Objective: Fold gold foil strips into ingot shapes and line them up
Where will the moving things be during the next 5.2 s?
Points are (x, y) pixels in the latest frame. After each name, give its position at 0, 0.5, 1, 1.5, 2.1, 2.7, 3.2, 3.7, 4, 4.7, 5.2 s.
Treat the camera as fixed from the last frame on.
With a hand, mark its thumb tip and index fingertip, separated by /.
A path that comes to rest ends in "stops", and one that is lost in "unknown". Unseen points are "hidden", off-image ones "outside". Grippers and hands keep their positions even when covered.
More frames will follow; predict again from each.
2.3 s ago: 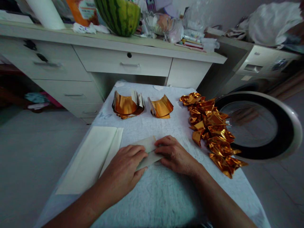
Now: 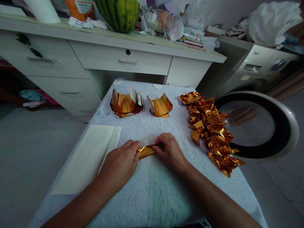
left hand: (138, 151)/(140, 153) (139, 151)/(142, 140) (140, 151)/(141, 146) (145, 151)/(149, 145) (151, 150)/(147, 149) (150, 152)/(149, 149) (151, 151)/(151, 146) (150, 152)/(151, 146) (151, 152)/(152, 146) (150, 152)/(151, 146) (152, 152)/(149, 136)
right hand: (154, 147)/(155, 148) (154, 147)/(156, 138) (153, 147)/(155, 140) (155, 147)/(155, 144) (156, 145)/(156, 147) (156, 145)/(157, 150) (156, 144)/(157, 150) (157, 144)/(158, 147) (158, 143)/(158, 147) (157, 145)/(158, 149) (157, 141)/(157, 143)

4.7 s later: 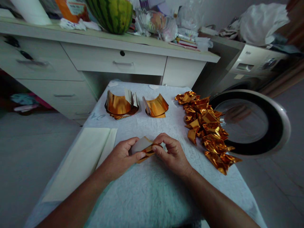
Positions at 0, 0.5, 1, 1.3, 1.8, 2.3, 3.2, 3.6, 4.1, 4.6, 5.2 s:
left hand: (146, 153)/(148, 147) (148, 153)/(145, 137) (143, 152)/(146, 139) (143, 153)/(148, 147) (143, 158)/(151, 157) (127, 177)/(143, 167) (130, 173)/(142, 169) (128, 174)/(142, 170) (129, 172)/(141, 170) (131, 171)/(145, 166) (128, 173)/(144, 167)
right hand: (153, 146)/(153, 150) (153, 142)/(153, 143) (152, 144)/(152, 144) (152, 144)/(152, 142) (150, 144)/(149, 146) (149, 149)/(149, 146) (145, 154)/(149, 144) (153, 147)/(154, 139) (158, 143)/(156, 137) (145, 147)/(151, 133) (151, 140)/(157, 129)

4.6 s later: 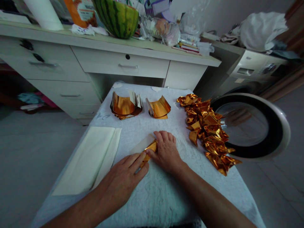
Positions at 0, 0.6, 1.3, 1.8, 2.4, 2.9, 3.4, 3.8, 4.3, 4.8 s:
gold foil sheet with white backing: (145, 149) (145, 150) (145, 150) (146, 149) (146, 150) (147, 144) (151, 136) (149, 139) (148, 141) (146, 144)
left hand: (134, 170)/(148, 166) (131, 172)/(146, 166) (132, 171)/(146, 166) (136, 170)/(146, 165) (137, 170)/(147, 166) (135, 165)/(138, 164) (144, 138)/(145, 136) (141, 134)/(141, 135) (140, 135)/(136, 128) (139, 136)/(141, 133)
right hand: (147, 147)/(153, 134) (153, 140)/(159, 130) (154, 145)/(162, 128) (160, 139)/(160, 137) (157, 144)/(157, 143) (158, 142)/(158, 140) (161, 139)/(165, 138) (160, 141)/(162, 134) (162, 147)/(161, 127) (153, 152)/(150, 151)

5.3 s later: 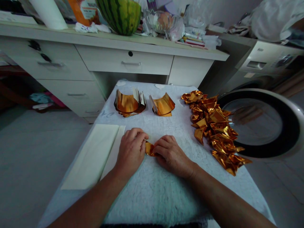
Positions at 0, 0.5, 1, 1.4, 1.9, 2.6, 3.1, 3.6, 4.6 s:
left hand: (142, 141)/(148, 140) (153, 159)/(154, 153) (153, 153)/(153, 158) (152, 150)/(152, 156) (151, 150)/(151, 155) (151, 150)/(152, 153) (151, 152)/(156, 154) (152, 151)/(156, 153) (151, 151)/(154, 148)
right hand: (157, 154)/(153, 155) (160, 156)/(157, 154) (159, 153)/(159, 153) (158, 150)/(159, 152) (158, 149)/(159, 151) (159, 150)/(160, 151) (159, 150)/(159, 144) (154, 149)/(157, 138) (167, 149)/(161, 128)

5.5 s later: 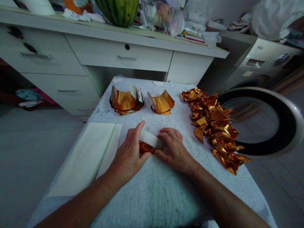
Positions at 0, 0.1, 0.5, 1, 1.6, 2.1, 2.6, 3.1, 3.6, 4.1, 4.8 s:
gold foil sheet with white backing: (150, 142) (149, 143) (147, 139) (150, 141) (153, 149) (153, 153) (151, 153) (150, 152) (150, 149) stops
left hand: (147, 150)/(144, 122) (147, 150)/(143, 120) (151, 146)/(138, 121) (147, 139)/(143, 126) (148, 146)/(156, 139) (150, 152)/(157, 147) (148, 152)/(154, 154) (143, 166)/(149, 162) (146, 161)/(149, 162) (144, 161)/(146, 162) (144, 158)/(144, 162)
right hand: (157, 151)/(156, 138) (158, 151)/(157, 143) (157, 147)/(159, 129) (158, 140)/(160, 136) (156, 143)/(158, 140) (158, 146)/(156, 145) (154, 165)/(156, 156) (150, 170)/(152, 157) (150, 168)/(153, 157) (152, 160)/(152, 159) (151, 157)/(154, 158)

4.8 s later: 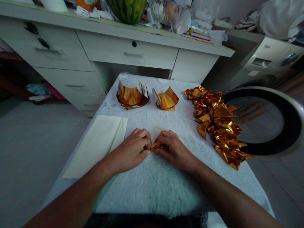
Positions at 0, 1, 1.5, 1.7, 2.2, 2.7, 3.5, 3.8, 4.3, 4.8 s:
left hand: (149, 150)/(148, 154) (148, 149)/(147, 154) (147, 151)/(146, 153) (146, 150)/(147, 153) (147, 150)/(148, 152) (148, 150)/(150, 149) (148, 149)/(155, 146) stops
right hand: (155, 150)/(158, 151) (157, 148)/(158, 150) (157, 148)/(158, 150) (156, 147)/(158, 150) (156, 147)/(158, 150) (156, 146)/(157, 148) (158, 145)/(157, 142) (156, 148)/(156, 141) (162, 148)/(153, 136) (158, 149)/(156, 137)

